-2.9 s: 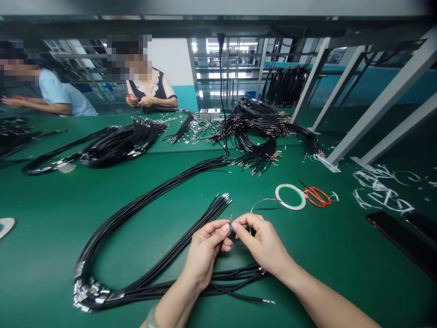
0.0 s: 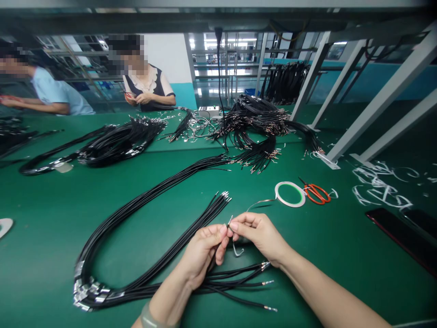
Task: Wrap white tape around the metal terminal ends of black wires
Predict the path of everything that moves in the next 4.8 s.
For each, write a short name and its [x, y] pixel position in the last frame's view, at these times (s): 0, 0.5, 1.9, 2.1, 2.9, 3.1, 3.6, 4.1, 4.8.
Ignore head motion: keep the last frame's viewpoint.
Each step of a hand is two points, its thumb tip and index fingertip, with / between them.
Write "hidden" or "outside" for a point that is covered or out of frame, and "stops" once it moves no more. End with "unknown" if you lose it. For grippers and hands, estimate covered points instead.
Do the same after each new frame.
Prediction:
black wire with metal terminal: [227, 228] [226, 228] [231, 228] [230, 227] [248, 268] [237, 272] stops
left hand: [230, 227]/[232, 238] [230, 228]/[232, 236] [236, 231]/[234, 234] [234, 230]/[234, 235] [231, 256]/[241, 252] [201, 226]/[197, 218] [186, 231]/[184, 231] [190, 222]/[192, 220] [183, 220]/[186, 224]
right hand: [233, 224]/[229, 229] [233, 225]/[228, 226] [233, 222]/[234, 209] [239, 212]/[235, 207] [245, 208]/[240, 203] [243, 208]/[241, 200] [242, 210]/[243, 196] [243, 210]/[247, 196] [243, 211]/[247, 196]

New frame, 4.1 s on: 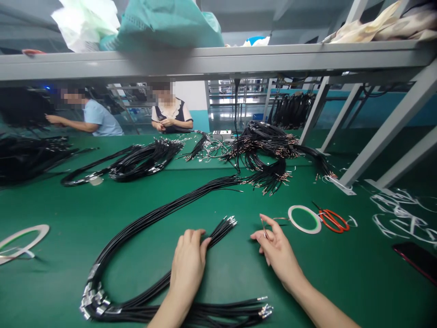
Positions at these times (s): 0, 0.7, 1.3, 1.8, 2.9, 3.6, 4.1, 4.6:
black wire with metal terminal: hidden [213, 229] [236, 241] [235, 250] [222, 245] [224, 249] [233, 251] [237, 241]
strip of white tape: [265, 230] [266, 231] [262, 229] [254, 241] [242, 255] [240, 247] [250, 236] [256, 239]
left hand: [207, 239]/[208, 237] [200, 236]/[202, 241] [233, 244]/[236, 252] [238, 249]/[240, 265] [238, 243]/[227, 239] [240, 246]/[235, 242] [241, 253]/[237, 241] [237, 252]/[243, 236]
right hand: [259, 231]/[262, 216] [260, 232]/[262, 217] [253, 233]/[258, 213] [238, 244]/[248, 217] [238, 260]/[232, 238] [242, 246]/[236, 240] [249, 240]/[245, 239] [253, 244]/[249, 248]

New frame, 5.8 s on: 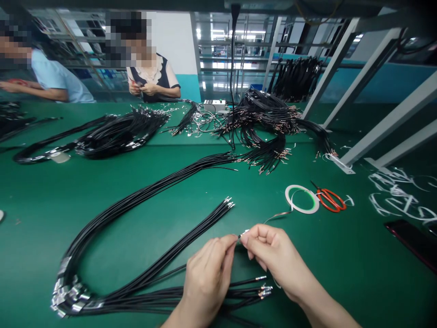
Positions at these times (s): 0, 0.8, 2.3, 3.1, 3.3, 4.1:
black wire with metal terminal: [238, 238] [235, 234] [228, 232] stops
left hand: [232, 250]/[239, 241] [233, 245]/[238, 234] [231, 236]/[231, 230] [231, 235]/[231, 243] [232, 234]/[231, 243] [231, 232]/[232, 234]
right hand: [242, 234]/[250, 250] [241, 236]/[238, 240] [235, 235]/[231, 239] [236, 235]/[233, 245] stops

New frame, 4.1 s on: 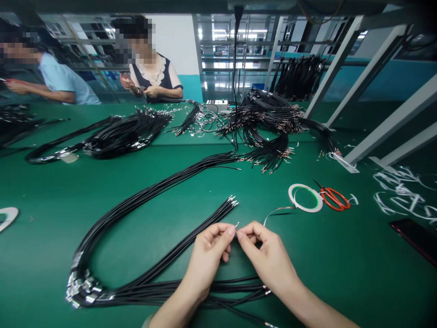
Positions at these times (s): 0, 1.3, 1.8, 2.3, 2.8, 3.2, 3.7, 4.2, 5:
black wire with metal terminal: [234, 231] [232, 233] [231, 233] [232, 233] [231, 235] [233, 234] [231, 234] [231, 230] [238, 239]
left hand: [235, 229]/[236, 231] [234, 234]/[236, 243] [232, 233]/[235, 248] [236, 233]/[233, 239] [232, 233]/[234, 252] [238, 236]/[235, 242] [232, 235]/[233, 251] [234, 234]/[234, 242] [243, 246]/[244, 248]
right hand: [240, 233]/[239, 244] [239, 232]/[236, 241] [238, 231]/[235, 239] [237, 232]/[234, 238] [237, 233]/[232, 237] [238, 232]/[235, 237] [235, 233]/[232, 237] [245, 219]/[240, 218] [245, 226]/[245, 207]

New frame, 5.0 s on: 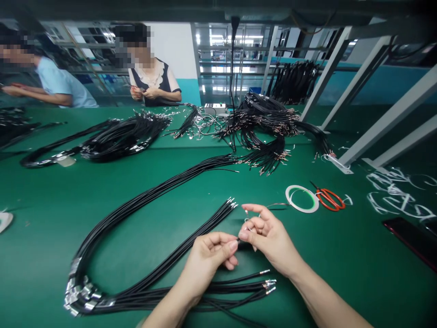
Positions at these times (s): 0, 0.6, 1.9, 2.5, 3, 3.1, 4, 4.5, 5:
black wire with metal terminal: [238, 241] [244, 259] stops
black wire with metal terminal: hidden [221, 216] [240, 225] [237, 225] [224, 228] [224, 229] [229, 233] [232, 232] [237, 225]
strip of white tape: [250, 223] [257, 216] [257, 211] [248, 223] [241, 228] [239, 228] [242, 223] [242, 225] [247, 232]
left hand: [242, 247]/[244, 249] [213, 225]/[217, 222] [237, 227]/[239, 226] [236, 229]/[239, 230] [241, 230]/[235, 223] [241, 230]/[233, 221] [242, 231]/[234, 229] [244, 231]/[234, 230] [236, 233]/[238, 220]
right hand: [244, 227]/[244, 208] [252, 216]/[253, 204] [256, 213]/[257, 197] [242, 226]/[249, 204] [237, 249]/[235, 218] [237, 249]/[234, 220] [244, 224]/[241, 229] [244, 224]/[241, 227] [249, 230]/[249, 236]

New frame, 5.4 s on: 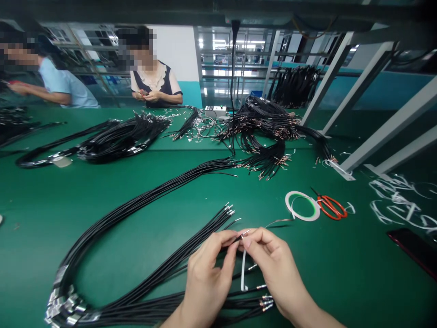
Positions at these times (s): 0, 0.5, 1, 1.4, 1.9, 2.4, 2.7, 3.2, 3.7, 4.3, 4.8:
black wire with metal terminal: [238, 238] [240, 237] [240, 236] [239, 237] [239, 238] [239, 238] [237, 235] [234, 237] [233, 232] stops
left hand: [235, 248]/[239, 237] [236, 251]/[247, 240] [235, 249]/[245, 232] [237, 246]/[242, 234] [237, 247]/[240, 233] [237, 245]/[242, 234] [241, 241]/[240, 232] [238, 237]/[237, 238] [234, 234]/[233, 238] stops
right hand: [246, 238]/[244, 247] [246, 235]/[244, 244] [246, 236]/[246, 245] [243, 237]/[244, 243] [244, 238]/[246, 245] [242, 236]/[245, 245] [241, 238]/[241, 244] [239, 244]/[234, 245] [238, 242]/[236, 249] [240, 240]/[238, 243] [239, 241]/[237, 245]

